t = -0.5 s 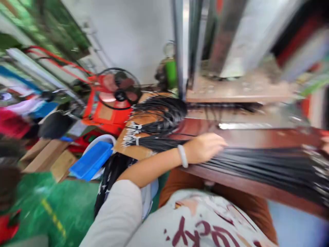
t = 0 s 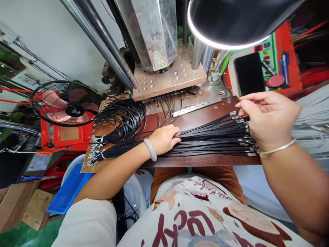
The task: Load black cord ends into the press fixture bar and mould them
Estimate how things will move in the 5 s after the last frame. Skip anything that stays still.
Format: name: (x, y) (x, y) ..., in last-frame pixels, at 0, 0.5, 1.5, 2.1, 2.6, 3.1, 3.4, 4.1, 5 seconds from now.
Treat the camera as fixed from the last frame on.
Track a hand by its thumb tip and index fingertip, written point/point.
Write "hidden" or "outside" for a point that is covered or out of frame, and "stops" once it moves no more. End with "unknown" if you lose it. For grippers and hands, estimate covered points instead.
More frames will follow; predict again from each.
slotted metal fixture bar: (191, 109) (191, 109) (191, 109) (191, 109) (199, 125) (200, 123) (210, 120) (204, 123) (198, 125)
small bunch of black cords: hidden (202, 123) (190, 126) (175, 114) (195, 131) (201, 137) (204, 136) (205, 139) (202, 142)
left hand: (180, 139)/(176, 138) (188, 137)/(179, 139) (201, 112)/(210, 113) (191, 101)/(193, 100) (184, 118)/(190, 117) (191, 122)/(196, 123) (191, 123)/(198, 124) (191, 125)/(193, 125) (185, 125)/(186, 127)

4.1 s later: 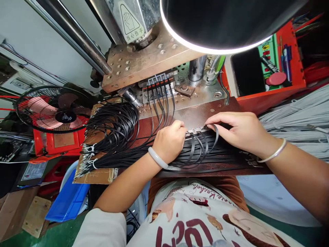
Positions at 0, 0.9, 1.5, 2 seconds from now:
small bunch of black cords: (199, 148) (196, 151) (197, 152) (193, 150)
left hand: (185, 132)/(187, 131) (178, 133)/(180, 134) (178, 138)/(178, 136) (175, 133)/(184, 134)
right hand: (211, 124)/(207, 127) (207, 130)/(203, 133) (209, 130)/(204, 132) (208, 130)/(204, 131)

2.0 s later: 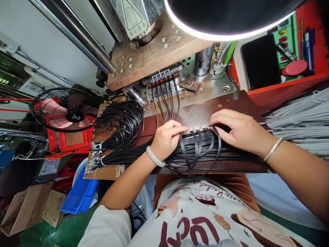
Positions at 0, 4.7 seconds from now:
slotted metal fixture bar: (198, 128) (192, 124)
slotted metal fixture bar: (162, 74) (192, 100)
small bunch of black cords: (166, 103) (170, 115)
small bunch of black cords: (199, 148) (208, 142)
left hand: (180, 130)/(190, 131) (177, 80)/(183, 88)
right hand: (216, 126)/(211, 127) (202, 102)/(198, 100)

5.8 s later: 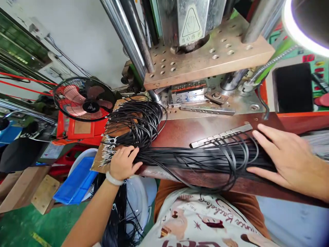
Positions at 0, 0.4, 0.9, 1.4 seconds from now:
slotted metal fixture bar: (221, 136) (205, 130) (194, 88) (188, 96)
small bunch of black cords: (234, 156) (212, 147) (187, 114) (184, 116)
left hand: (132, 156)/(131, 149) (182, 134)/(180, 130) (174, 100)/(178, 98) unknown
right hand: (249, 169)/(250, 134) (229, 126)/(229, 128) unknown

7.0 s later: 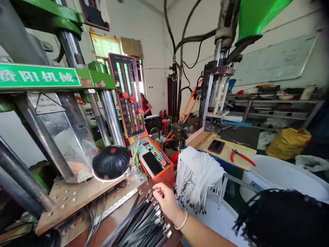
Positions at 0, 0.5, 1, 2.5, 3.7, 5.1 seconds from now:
slotted metal fixture bar: (117, 204) (117, 204) hidden (120, 240) (118, 242) (123, 238)
small bunch of black cords: hidden (127, 216) (113, 243) outside outside outside
right hand: (154, 190)/(153, 190) (143, 207)/(140, 195) (117, 205)/(116, 201) (126, 233)/(123, 240) (133, 225)/(130, 232) (139, 215)/(135, 218)

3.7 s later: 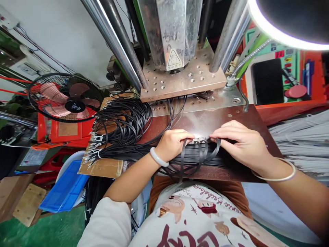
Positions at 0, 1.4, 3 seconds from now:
left hand: (192, 138)/(195, 140) (179, 132)/(185, 131) (176, 134)/(182, 132)
right hand: (217, 138)/(212, 140) (231, 135)/(224, 134) (231, 135)/(226, 135)

